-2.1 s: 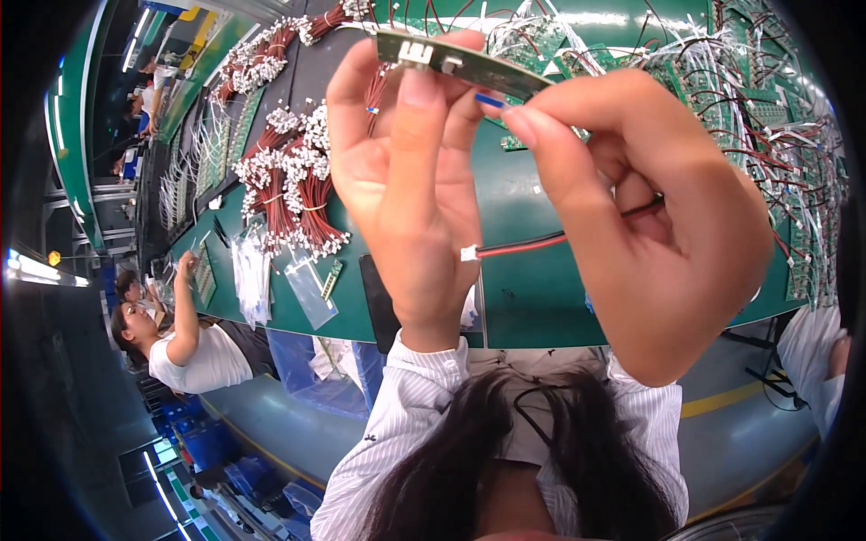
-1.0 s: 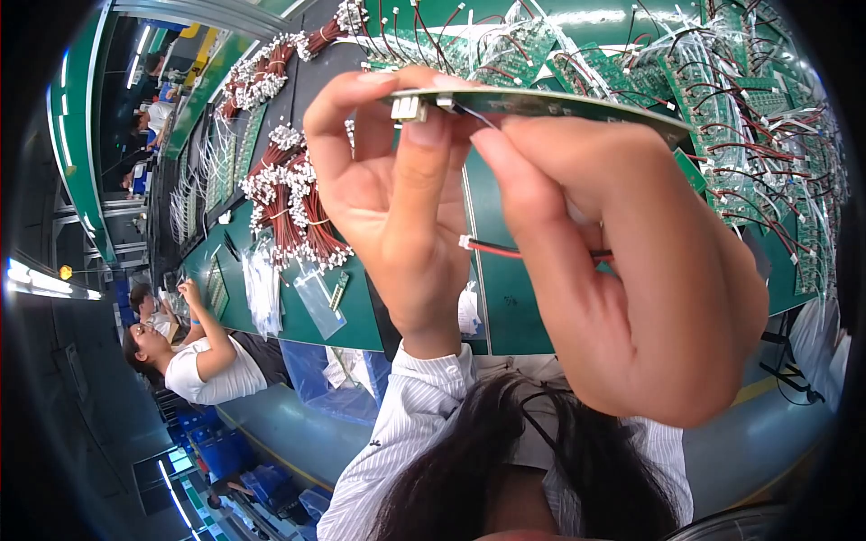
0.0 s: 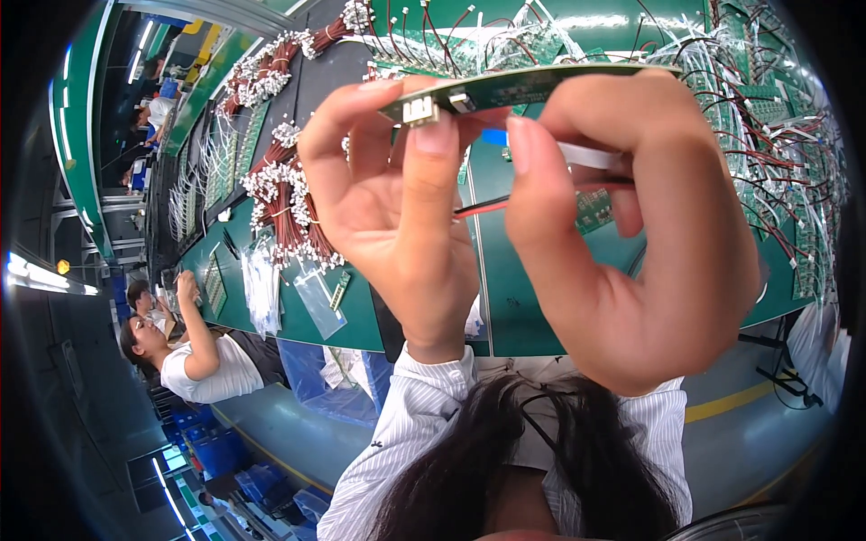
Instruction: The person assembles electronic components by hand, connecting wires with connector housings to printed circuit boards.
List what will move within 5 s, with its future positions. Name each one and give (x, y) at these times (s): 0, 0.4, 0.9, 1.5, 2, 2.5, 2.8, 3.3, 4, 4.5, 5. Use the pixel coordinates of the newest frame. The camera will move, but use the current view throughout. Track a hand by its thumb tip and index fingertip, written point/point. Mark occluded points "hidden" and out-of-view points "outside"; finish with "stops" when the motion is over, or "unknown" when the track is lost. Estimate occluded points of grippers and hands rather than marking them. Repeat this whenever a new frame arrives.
long narrow green circuit board: (528, 85) (501, 78) (467, 95) (453, 92) (445, 94) (426, 101) (419, 162) (450, 72) (551, 78) (560, 106) hidden
small circuit board with ribbon cable and red-black wire: (590, 210) (529, 211) (551, 254) (526, 253) (517, 238) (523, 241) (490, 274) (479, 316) (538, 228) (530, 213) (531, 211)
left hand: (449, 128)/(371, 78) (418, 128)/(353, 79) (418, 126)/(350, 76) (424, 146)/(438, 115) (413, 133)/(406, 107) (402, 138)/(382, 117) (369, 137)/(328, 120) (361, 114)/(304, 88) (431, 131)/(414, 56) (434, 138)/(420, 29) unknown
right hand: (534, 119)/(553, 111) (557, 131)/(556, 120) (542, 147)/(545, 114) (487, 145)/(500, 118) (488, 151)/(500, 138) (505, 145)/(508, 127) (486, 169)/(491, 164) (495, 218)/(498, 199) (543, 151)/(534, 125) (559, 138)/(548, 117) (551, 134)/(549, 113)

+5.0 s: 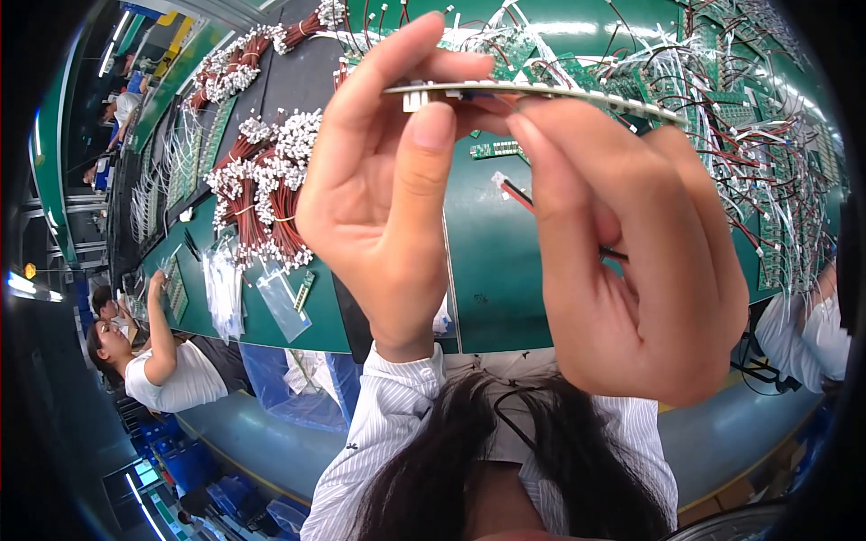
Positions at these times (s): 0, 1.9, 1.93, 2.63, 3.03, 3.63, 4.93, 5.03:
long narrow green circuit board: hidden (546, 89) (546, 89) (544, 78) (546, 85) (561, 91) (546, 67) (541, 67)
small circuit board with ribbon cable and red-black wire: (521, 197) (493, 212) (493, 212) (466, 236) (487, 229) (487, 220) (479, 188) (477, 184)
right hand: (540, 125)/(545, 103) (526, 168)/(538, 110) (527, 167)/(539, 110) (511, 166)/(529, 121) (519, 141)/(546, 107) (531, 132)/(530, 105) (518, 110)/(517, 89) (525, 106)/(526, 86)

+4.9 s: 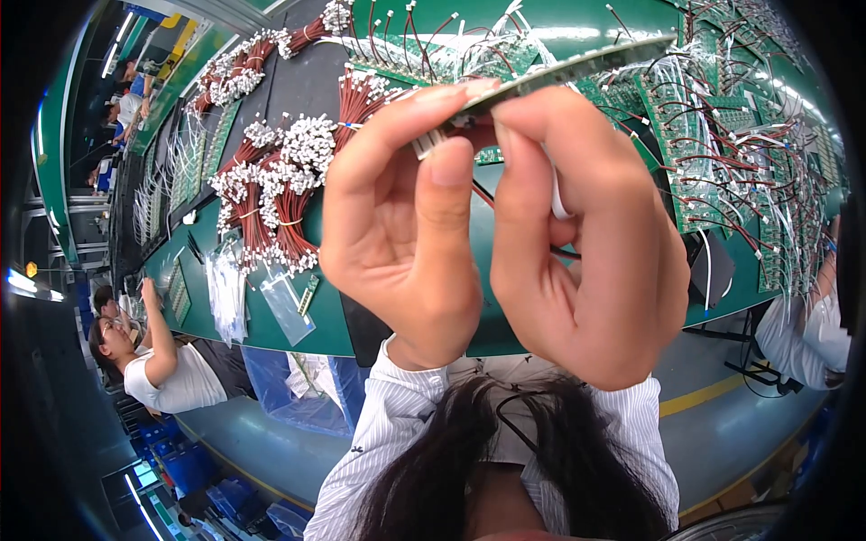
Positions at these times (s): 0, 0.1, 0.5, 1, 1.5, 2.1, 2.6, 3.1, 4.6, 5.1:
long narrow green circuit board: (548, 77) (543, 76) (542, 74) (497, 67) (496, 78) (434, 91) (422, 73) (428, 75) (434, 118) (432, 110)
small circuit board with ribbon cable and red-black wire: (484, 193) (482, 189) (485, 188) (480, 185) (482, 205) (549, 209) (510, 220) (455, 84) (441, 108) (440, 112)
left hand: (458, 156)/(422, 89) (457, 155)/(421, 88) (450, 149)/(415, 86) (444, 129)/(399, 65) (439, 112)/(400, 68) (408, 100)/(401, 71) (437, 98)/(425, 72) (438, 113)/(418, 70) (416, 152)/(397, 109) (420, 151)/(399, 105)
right hand: (521, 118)/(520, 98) (528, 114)/(529, 95) (526, 124)/(520, 95) (511, 115)/(499, 88) (496, 117)/(491, 97) (610, 96)/(587, 112) (480, 118)/(475, 112) (483, 111)/(491, 97) (487, 145)/(465, 102) (488, 148)/(462, 109)

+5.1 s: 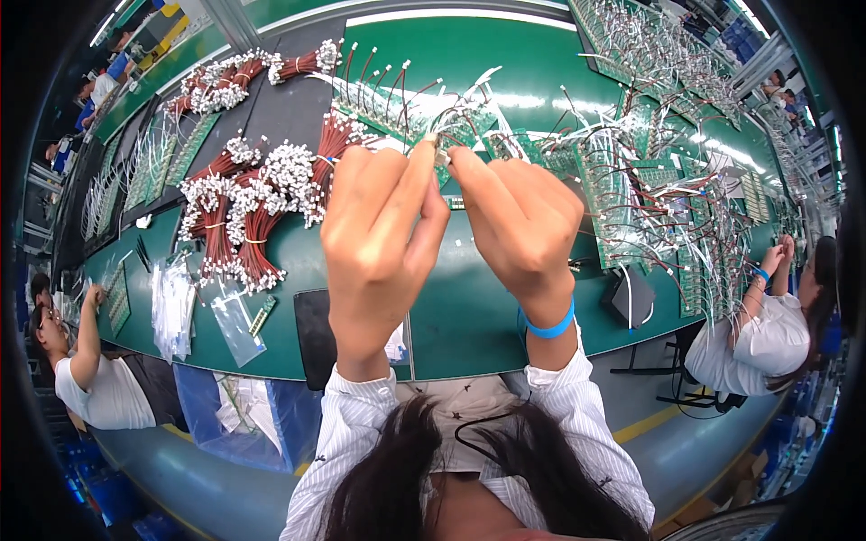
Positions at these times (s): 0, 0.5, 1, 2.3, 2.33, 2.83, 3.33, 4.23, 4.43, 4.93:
long narrow green circuit board: (441, 153) (470, 163) (657, 294) (781, 270) (780, 268) hidden hidden hidden hidden hidden
small circuit board with ribbon cable and red-black wire: (447, 156) (493, 235) (617, 334) hidden hidden hidden hidden hidden hidden hidden
left hand: (424, 182)/(429, 144) (465, 165)/(478, 129) (349, 136)/(384, 105) (447, 338)/(448, 335) (448, 337)/(448, 334) (458, 346)/(458, 346) (470, 340)/(470, 338) (489, 322)/(489, 325) (469, 292)/(483, 308) (401, 201)/(427, 199)
right hand: (470, 188)/(463, 156) (512, 149)/(515, 141) (686, 302)/(679, 294) (782, 268)/(780, 269) (783, 267)/(781, 268) (768, 261)/(767, 266) (770, 210)/(770, 207) (505, 251)/(513, 245) (485, 225)/(491, 222) (505, 219)/(503, 220)

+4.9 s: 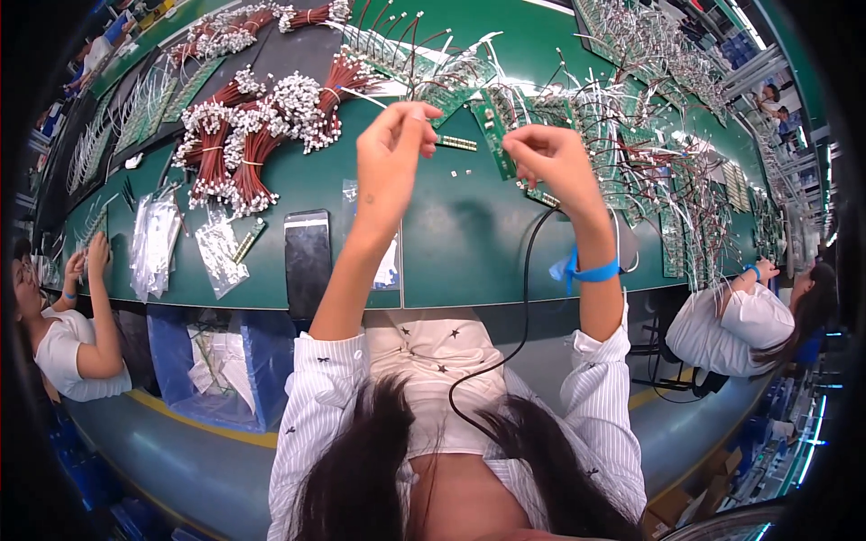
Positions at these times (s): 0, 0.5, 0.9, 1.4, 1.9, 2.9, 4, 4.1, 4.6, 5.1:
long narrow green circuit board: (494, 138) (504, 56) (479, 47) (431, 27) (338, 21) (312, 45) (385, 33) (379, 37) (381, 25) (384, 24)
small circuit board with ribbon cable and red-black wire: (397, 133) (397, 133) (397, 133) (397, 133) (397, 133) (381, 149) (480, 112) (479, 111) (485, 110) (488, 110)
left hand: (418, 105)/(439, 112) (507, 56)/(509, 47) (479, 36)/(507, 40) (431, 29)/(452, 44) (339, 20)/(365, 22) (320, 33)/(339, 21) (404, 29)/(424, 26) (383, 24)/(418, 23) (387, 22)/(420, 35) (390, 25)/(421, 45)
right hand: (506, 144)/(503, 149) (523, 68)/(513, 63) (493, 71)/(490, 66) (517, 48)/(501, 59) (444, 114)/(447, 115) (390, 122)/(394, 122) (516, 65)/(515, 62) (518, 64)/(515, 60) (522, 63)/(519, 60) (525, 66)/(523, 61)

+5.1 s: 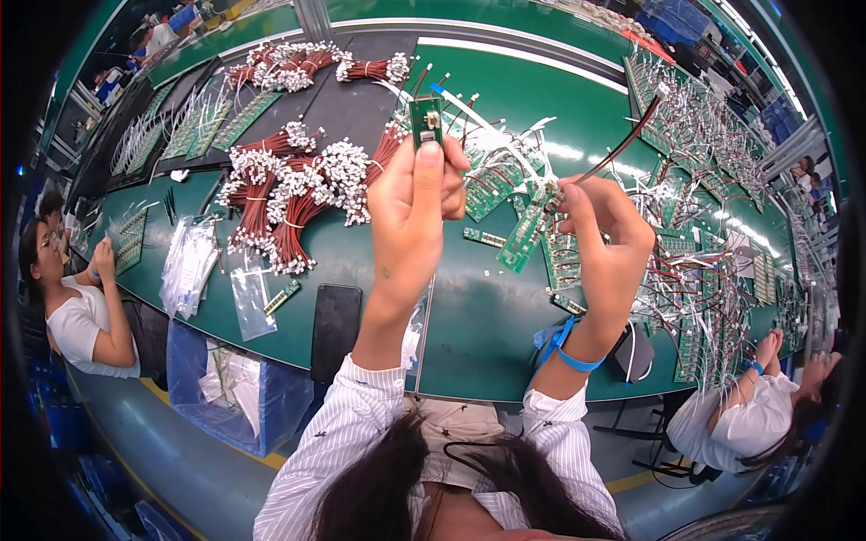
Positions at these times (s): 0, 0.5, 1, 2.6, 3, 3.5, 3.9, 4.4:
long narrow green circuit board: (428, 138) (416, 150) (414, 149) (460, 174) (473, 150) (452, 160) (487, 158) (504, 183)
small circuit board with ribbon cable and red-black wire: (524, 235) (508, 239) (494, 244) (491, 255) (505, 256) (485, 198) (471, 215) (513, 264)
left hand: (433, 144)/(465, 168) (458, 150)/(463, 141) (459, 149)/(456, 149) (504, 183)/(498, 183) (495, 170)/(512, 169) (426, 149)/(471, 131) (497, 171)/(474, 98) (494, 179)/(450, 117)
right hand: (569, 193)/(568, 185) (553, 196)/(554, 190) (536, 208)/(537, 200) (509, 191)/(509, 157) (547, 184)/(535, 173) (511, 212)/(497, 221) (496, 231)/(487, 237) (537, 231)/(526, 233)

